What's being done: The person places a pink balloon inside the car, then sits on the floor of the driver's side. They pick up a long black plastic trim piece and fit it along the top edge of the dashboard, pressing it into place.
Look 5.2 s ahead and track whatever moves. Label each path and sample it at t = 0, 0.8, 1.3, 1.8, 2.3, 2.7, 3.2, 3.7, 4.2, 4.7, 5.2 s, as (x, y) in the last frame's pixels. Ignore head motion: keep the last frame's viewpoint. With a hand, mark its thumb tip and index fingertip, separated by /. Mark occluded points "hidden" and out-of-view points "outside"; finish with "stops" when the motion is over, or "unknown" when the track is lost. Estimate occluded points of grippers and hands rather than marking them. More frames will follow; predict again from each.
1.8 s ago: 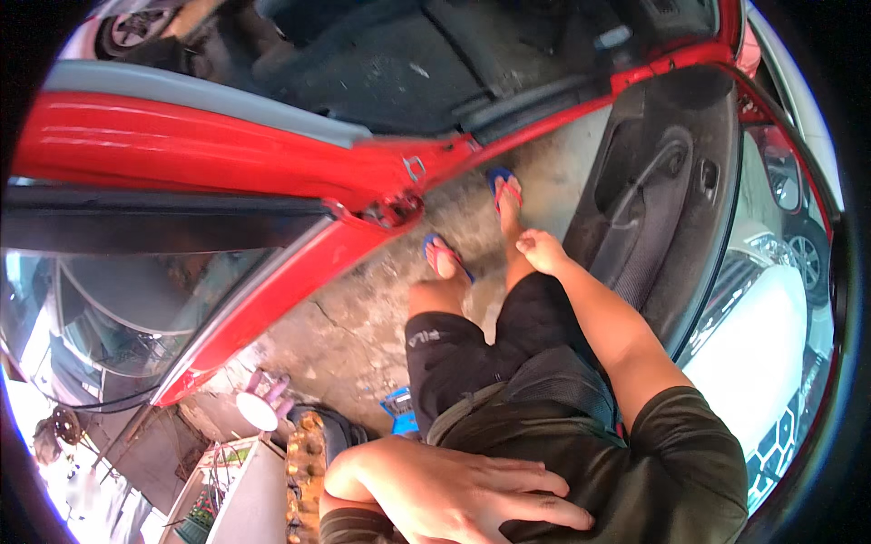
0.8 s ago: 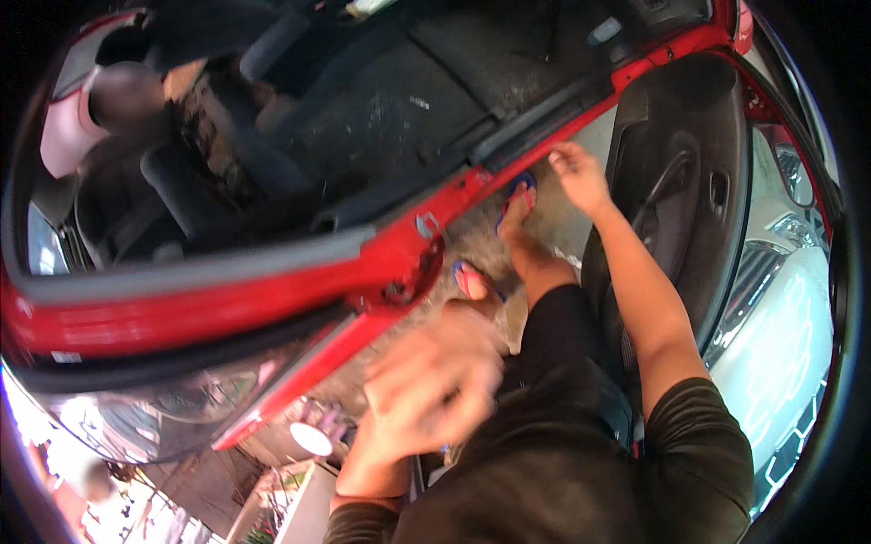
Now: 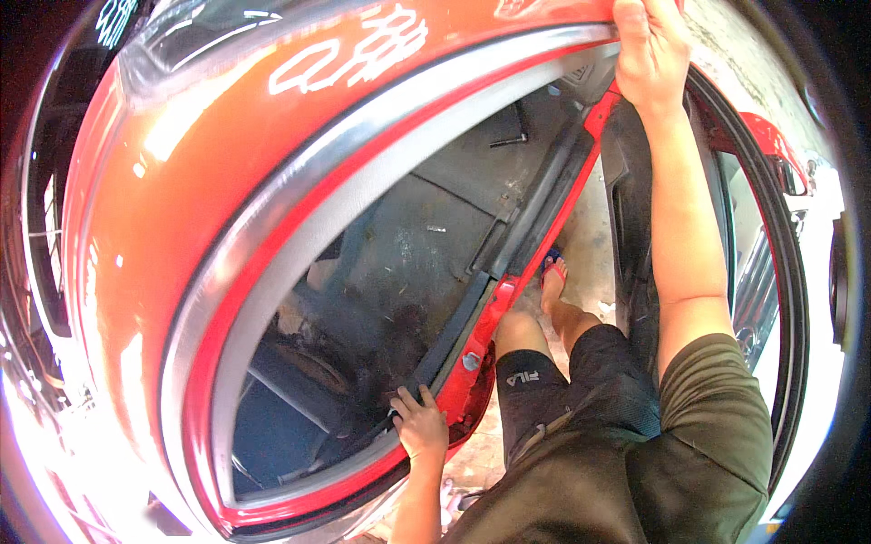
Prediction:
red car front door with side mirror: (721, 231) (721, 231) (721, 231) (721, 231) (721, 231) (721, 231) (673, 350) (656, 433) (636, 505) outside outside
left hand: (443, 417)/(420, 389) (451, 380)/(424, 365) (504, 265)/(488, 227) (482, 229)/(473, 210) (446, 164)/(456, 130) (464, 142)/(472, 117) (621, 317)/(636, 331) (638, 356)/(662, 371) (623, 371)/(659, 367) (625, 393)/(656, 383) (579, 450)/(591, 443)
right hand: outside outside (633, 85)/(656, 75) (588, 332)/(587, 332) (461, 325)/(486, 326) (475, 328)/(491, 330) (476, 309)/(479, 316) (508, 316)/(502, 314) (481, 404)/(475, 396) (497, 456)/(495, 436) (435, 505)/(436, 495)

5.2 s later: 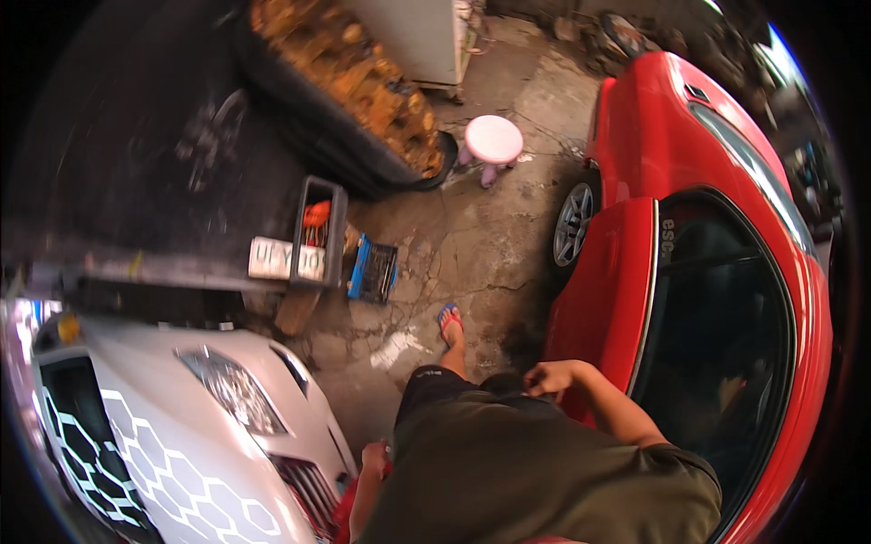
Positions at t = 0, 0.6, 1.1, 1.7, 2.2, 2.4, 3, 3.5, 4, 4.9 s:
pink plastic stool: (494, 140) (494, 140) (494, 140) (500, 145) (532, 149) (527, 157) (508, 191) (518, 272) (485, 400) (564, 498)
white smartphone: (697, 92) (697, 92) (697, 92) (702, 93) (800, 212) (805, 400) (783, 459) (775, 477) (775, 477) hidden
left hand: (388, 446)/(379, 446) (453, 171)/(447, 171) (451, 168)/(444, 168) (479, 152)/(470, 159) (532, 142)/(522, 137) (543, 146)/(537, 131) (512, 176)/(508, 148) (527, 253)/(548, 235) (512, 399)/(528, 401) (571, 515)/(580, 503)
right hand: (527, 398)/(528, 398) (580, 350)/(574, 354) (699, 103)/(716, 118) (704, 107)/(721, 116) (784, 237)/(814, 252) (789, 401)/(790, 448) (773, 462)/(774, 491) (553, 412)/(558, 420) (420, 457)/(420, 465) (379, 433)/(374, 428)

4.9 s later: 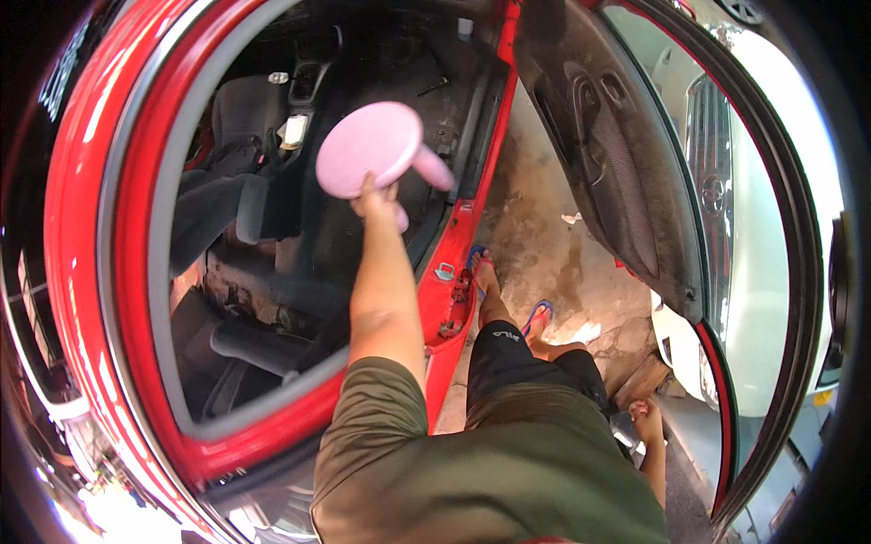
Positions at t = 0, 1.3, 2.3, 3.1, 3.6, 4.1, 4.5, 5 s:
pink plastic stool: (369, 150) (335, 234) stops
red car front door with side mirror: (633, 163) (633, 163) (633, 163) (638, 105) (574, 88) (480, 77) (386, 81) (386, 81)
left hand: (372, 171)/(356, 179) (406, 288)/(401, 269) (412, 126)/(399, 122) (373, 88)/(370, 72) (344, 88)/(336, 85) (313, 76)/(312, 76) (318, 76)/(316, 76) (326, 74)/(324, 74)
right hand: (632, 406)/(634, 404) (650, 289)/(651, 281) (491, 259)/(482, 262) (565, 117)/(580, 134) unknown

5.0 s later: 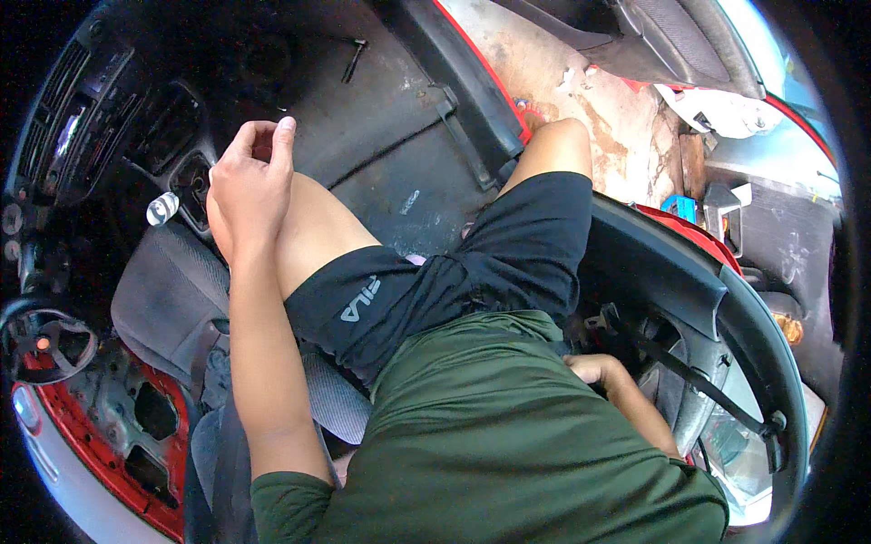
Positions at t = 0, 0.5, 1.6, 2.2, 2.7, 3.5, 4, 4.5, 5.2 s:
pink plastic stool: (415, 258) hidden (418, 254) (396, 251) (444, 263) stops
red car rear door with window sticker: hidden hidden hidden hidden hidden (711, 393) (696, 406) (694, 404) (678, 329)
left hand: (289, 120)/(276, 131) (281, 135)/(264, 142) (441, 274)/(437, 283) (421, 294)/(420, 290) (451, 217)/(451, 196) (500, 141)/(494, 129) (489, 140)/(480, 130) (475, 150)/(466, 139) (459, 147)/(449, 138)
right hand: (551, 384)/(546, 382) (588, 300)/(592, 298) (523, 285)/(528, 280) (506, 292)/(501, 298) (595, 253)/(577, 253) (653, 433)/(633, 425) (682, 363)/(680, 374) (675, 368)/(666, 367) (697, 344)/(692, 342)

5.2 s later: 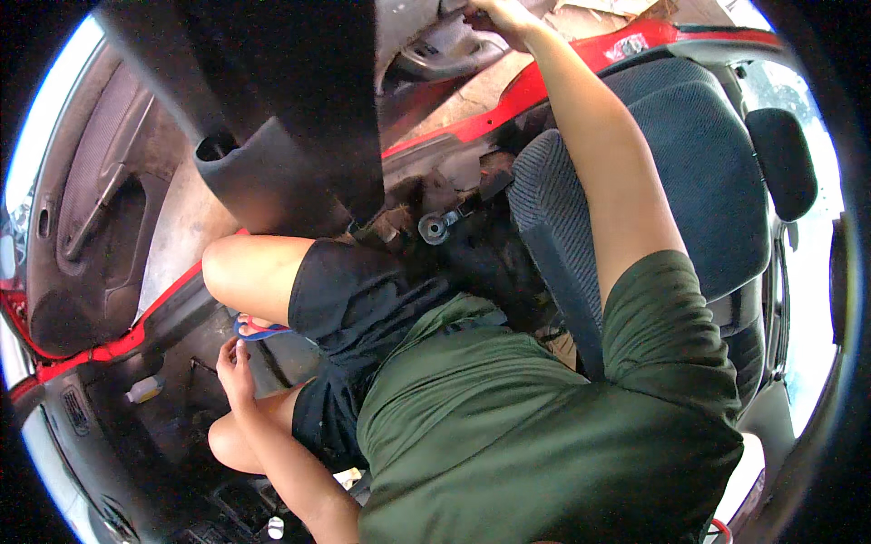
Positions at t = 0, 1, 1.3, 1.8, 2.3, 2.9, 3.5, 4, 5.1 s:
long black plastic trim piece: (272, 184) (272, 184) (293, 156) (365, 221) (165, 368) (160, 455) (213, 438) (210, 440) (213, 449)
red car rear door with window sticker: (442, 41) (352, 78) (354, 64) (344, 61) (348, 70) (395, 77) (282, 61) stops
left hand: (240, 340)/(239, 338) (303, 176)/(283, 130) (331, 111)/(300, 113) (423, 174)/(387, 175) (97, 458)/(101, 476) unknown
right hand: (472, 2)/(470, 10) outside outside outside outside outside (459, 126)/(475, 113) (356, 281)/(373, 269) (264, 259)/(256, 241)

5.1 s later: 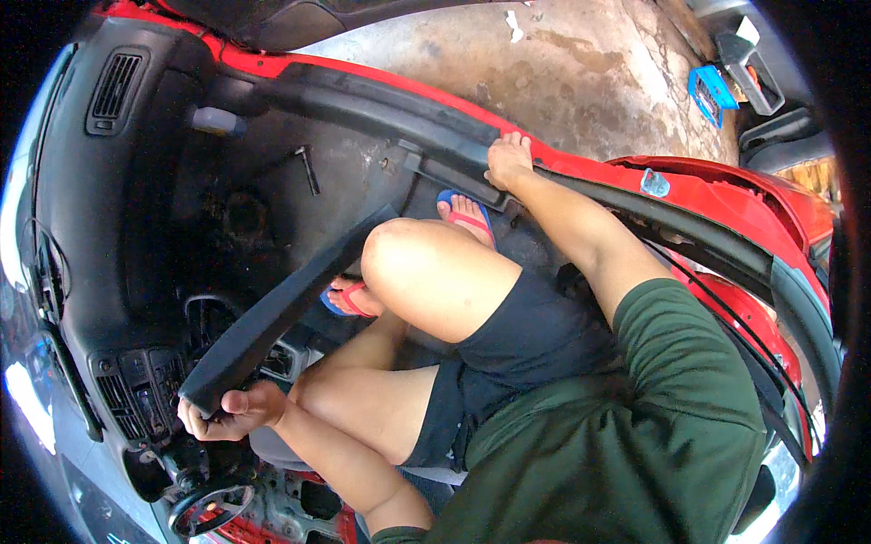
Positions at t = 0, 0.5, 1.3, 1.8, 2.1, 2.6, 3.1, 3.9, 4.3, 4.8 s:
long black plastic trim piece: (279, 310) (288, 305) (293, 290) (285, 306) (277, 322) (282, 327) (280, 348) (273, 339) (279, 311) (289, 282)
left hand: (225, 404)/(189, 398) (221, 417)/(181, 413) (210, 396)/(175, 392) (213, 388)/(182, 390) (217, 398)/(189, 400) (227, 394)/(196, 401) (240, 402)/(210, 409) (232, 398)/(188, 408) (219, 393)/(177, 391) (201, 365)/(157, 371)
right hand: (493, 170)/(501, 148) (481, 207)/(480, 217) (494, 216)/(491, 221) (531, 211)/(548, 206) (526, 218)/(542, 213) (537, 232)/(551, 222) (568, 252)/(585, 248) (523, 233)/(540, 224) (482, 163)/(509, 161) (488, 185)/(485, 194)

